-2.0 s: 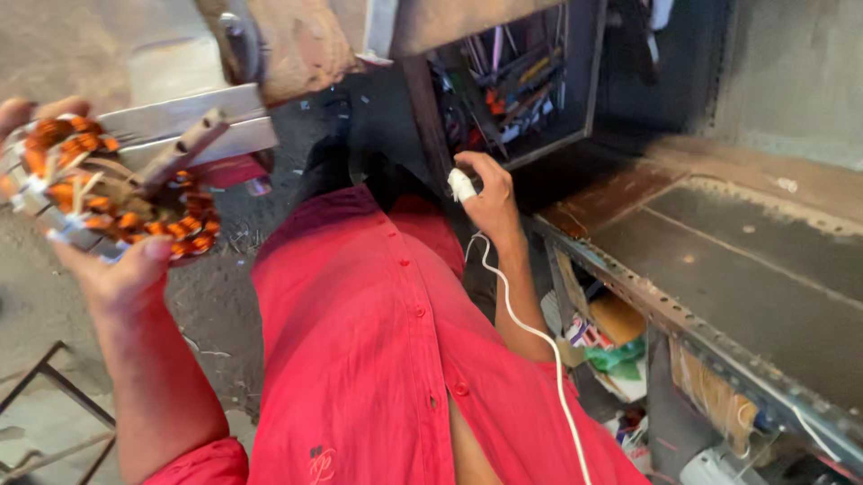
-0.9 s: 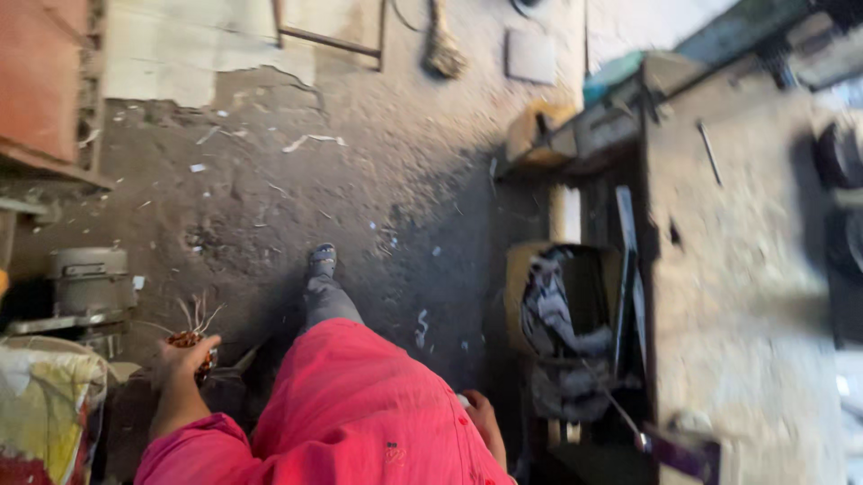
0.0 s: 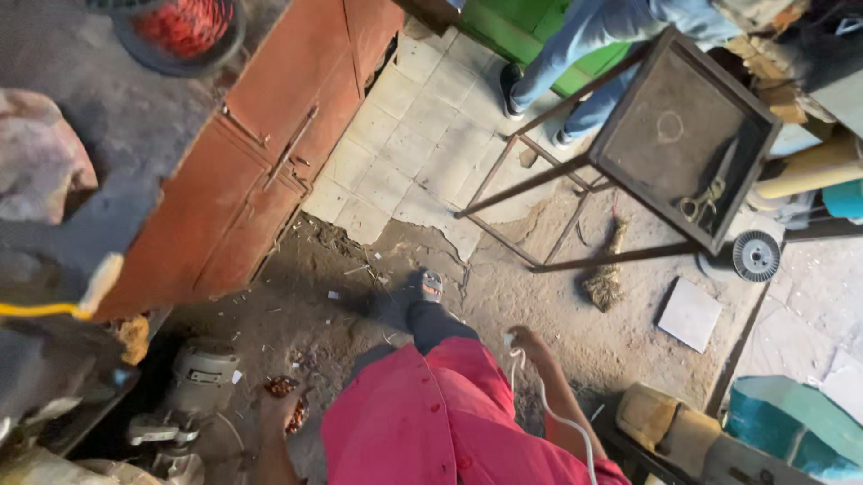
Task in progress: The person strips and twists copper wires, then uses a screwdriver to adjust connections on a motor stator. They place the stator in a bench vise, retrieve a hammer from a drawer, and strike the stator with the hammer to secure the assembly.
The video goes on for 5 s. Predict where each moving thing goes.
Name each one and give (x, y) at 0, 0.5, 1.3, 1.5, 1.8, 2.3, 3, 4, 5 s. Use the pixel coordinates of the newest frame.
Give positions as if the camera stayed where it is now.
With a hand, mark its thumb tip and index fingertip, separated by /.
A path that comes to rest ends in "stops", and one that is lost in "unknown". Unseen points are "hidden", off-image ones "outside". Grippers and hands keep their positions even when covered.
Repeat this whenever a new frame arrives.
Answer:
copper-wound motor stator with shaft: (287, 401) (319, 285) (317, 196) (312, 175) (312, 162) (314, 132) (317, 127) (316, 118) (599, 383)
left hand: (320, 368)/(250, 367) (348, 260)/(292, 269) (345, 185)/(325, 195) (346, 168)/(322, 172) (346, 159)/(326, 161) (348, 135)/(328, 129) (351, 132)/(331, 121) (351, 117)/(333, 112) (552, 399)/(641, 389)
right hand: (500, 332)/(492, 318) (432, 103)/(430, 101) (385, 23)/(399, 35) (367, 31)/(368, 39) (421, 26)/(426, 29) (390, 15)/(395, 20) (382, 22)/(387, 13) outside/(463, 0) outside

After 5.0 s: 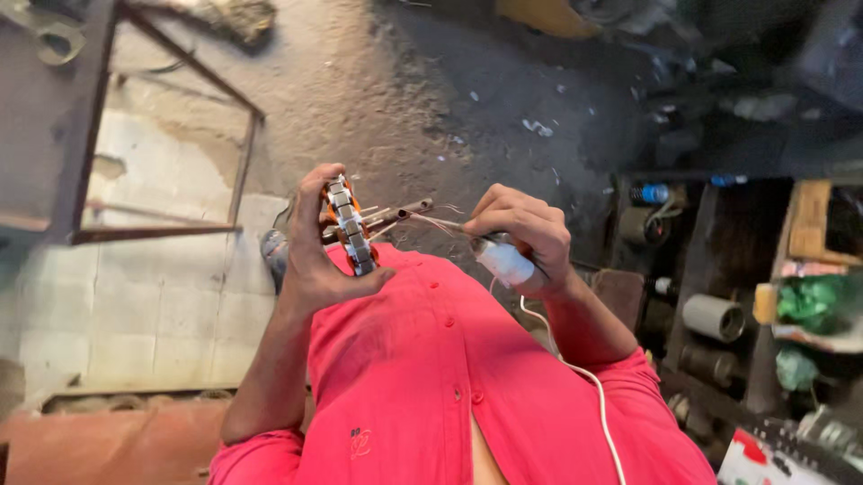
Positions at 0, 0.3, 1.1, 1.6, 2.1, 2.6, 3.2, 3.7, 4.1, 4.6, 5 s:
copper-wound motor stator with shaft: (348, 226) (516, 160) outside outside outside outside outside outside outside outside outside
steel bench vise handle: hidden hidden outside outside outside outside outside (764, 2) (807, 2) (795, 13) outside
left hand: (386, 272)/(334, 172) (518, 211)/(539, 106) (727, 3)/outside outside outside outside outside outside outside outside outside
right hand: (474, 254)/(472, 233) (615, 209)/(617, 189) outside outside outside outside outside outside/(725, 9) (796, 5)/outside (793, 49)/(783, 35) outside

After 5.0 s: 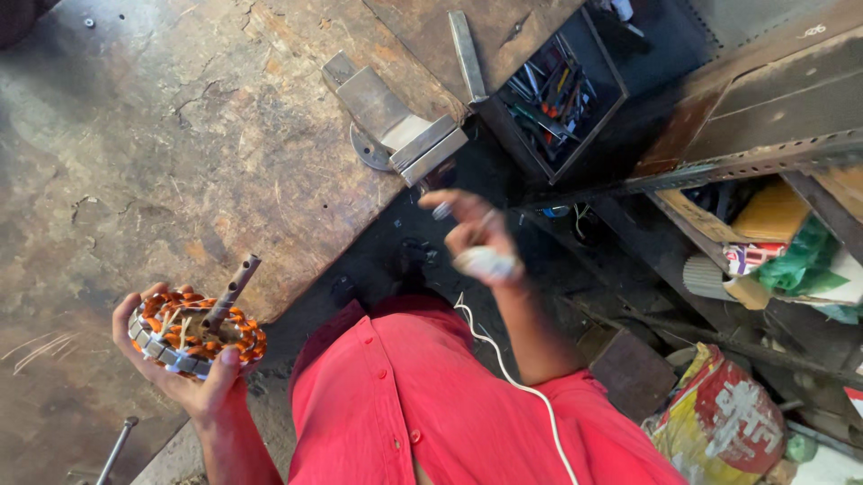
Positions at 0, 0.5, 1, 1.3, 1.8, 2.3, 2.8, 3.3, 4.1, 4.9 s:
copper-wound motor stator with shaft: (194, 333) (233, 308) (289, 232) (272, 233) (352, 202) (359, 195) (361, 197) (367, 197) (375, 200) (384, 200)
steel bench vise handle: (442, 210) (449, 205) (451, 206) (435, 210) (496, 160) (404, 244) (503, 158) (445, 221) (413, 245) (431, 233)
left hand: (227, 349)/(133, 308) (280, 324)/(190, 270) (343, 250)/(253, 190) (328, 252)/(241, 191) (396, 224)/(327, 157) (403, 223)/(339, 152) (403, 225)/(342, 153) (406, 224)/(347, 149) (417, 227)/(355, 157) (426, 225)/(361, 157)
right hand: (461, 250)/(438, 198) (496, 181)/(444, 173) (487, 266)/(454, 205) (399, 249)/(402, 211) (544, 166)/(525, 110) (408, 308)/(372, 269) (561, 185)/(531, 120) (415, 253)/(407, 213) (412, 312)/(368, 288) (400, 330)/(368, 305)

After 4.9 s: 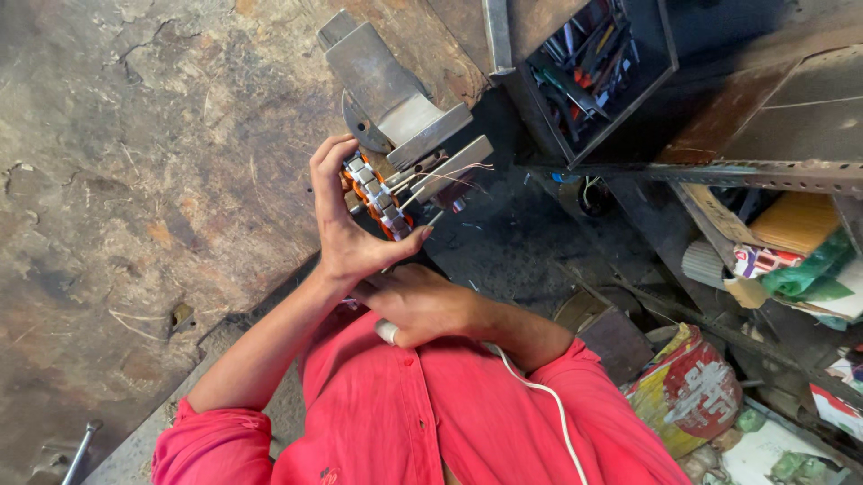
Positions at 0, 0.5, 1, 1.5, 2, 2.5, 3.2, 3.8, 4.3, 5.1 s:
steel bench vise handle: (429, 226) (497, 202) (498, 161) (427, 212) (429, 241) (432, 242) (512, 153) (485, 167) (455, 234) (424, 215)
right hand: (386, 326)/(353, 296) (549, 258)/(530, 226) (523, 134)/(552, 106) (375, 268)/(370, 237) (412, 309)/(394, 257) (426, 282)/(409, 258) (526, 165)/(562, 101) (491, 158)/(528, 99) (477, 277)/(454, 246) (395, 297)/(371, 275)

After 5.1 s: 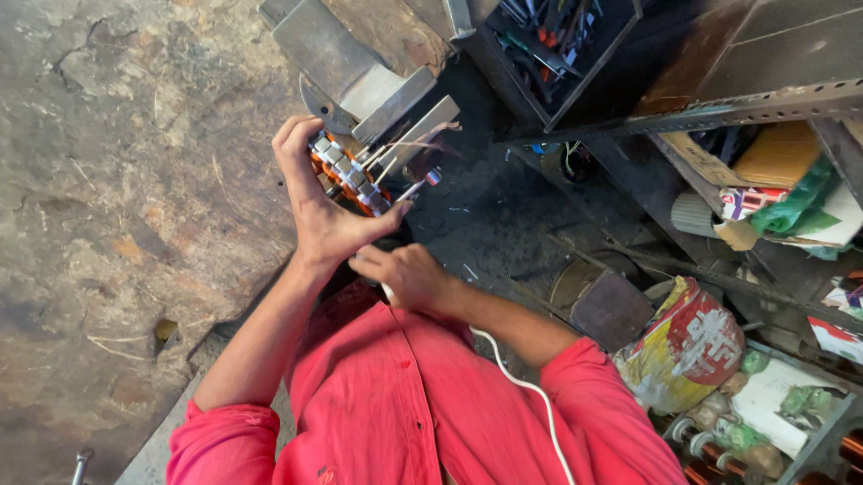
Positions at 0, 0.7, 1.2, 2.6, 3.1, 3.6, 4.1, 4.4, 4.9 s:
copper-wound motor stator with shaft: (348, 174) (341, 173) (347, 171) (348, 162) (332, 153) stops
steel bench vise handle: (405, 198) (406, 197) (409, 198) (489, 130) (446, 184) (437, 144) (404, 170) (392, 186) (396, 168)
left hand: (401, 202)/(317, 127) (401, 199)/(313, 128) (406, 195)/(316, 128) (410, 195)/(298, 114) (604, 127)/(578, 26) (535, 61)/(520, 75) (492, 91)/(483, 100) (484, 105)/(472, 117) (463, 111)/(451, 115)
right hand: (386, 285)/(358, 267) (381, 249)/(359, 228) (365, 297)/(353, 287) (507, 148)/(513, 85) (606, 202)/(577, 169) (514, 205)/(511, 208) (514, 182)/(520, 192) (518, 202)/(512, 202) (525, 195)/(522, 192)

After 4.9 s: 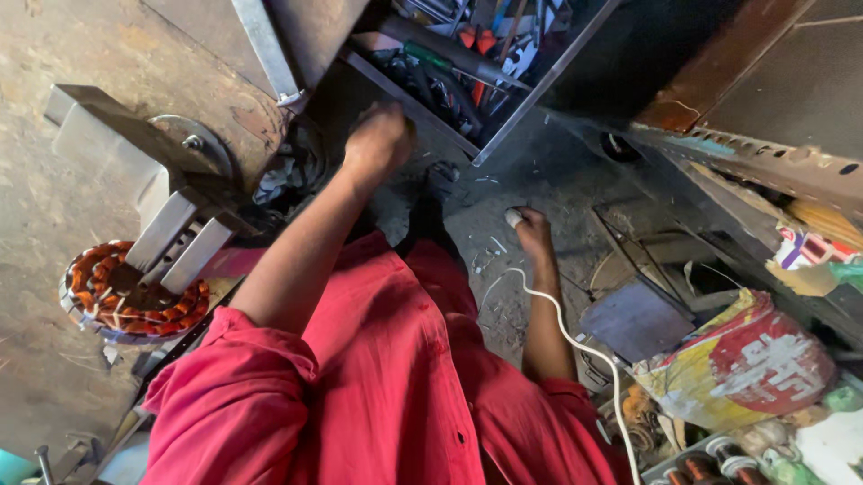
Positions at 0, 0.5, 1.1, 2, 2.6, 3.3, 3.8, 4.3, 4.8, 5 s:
steel bench vise handle: (337, 185) (339, 166) (330, 173) (309, 189) (309, 189) (309, 189) hidden hidden hidden hidden
flat steel bar used as hammer: (267, 47) (267, 47) (267, 47) (267, 47) (227, 2) (303, 14) (100, 275) (4, 274) outside outside
thin metal punch pin: hidden (544, 195) (145, 333) (119, 254) (144, 260) (147, 251) (133, 248) stops
left hand: (408, 117)/(398, 119) (436, 131)/(429, 119) (158, 340)/(130, 333) (130, 256)/(100, 249) (151, 255)/(126, 253) (153, 257)/(127, 247) (150, 257)/(114, 245) stops
right hand: (501, 204)/(503, 198) (529, 207)/(539, 178) (341, 241)/(332, 170) (317, 75)/(311, 9) (308, 78)/(296, 17) (343, 63)/outside (280, 276)/(181, 196) (245, 302)/(151, 207) (231, 324)/(113, 278) (210, 329)/(98, 280)

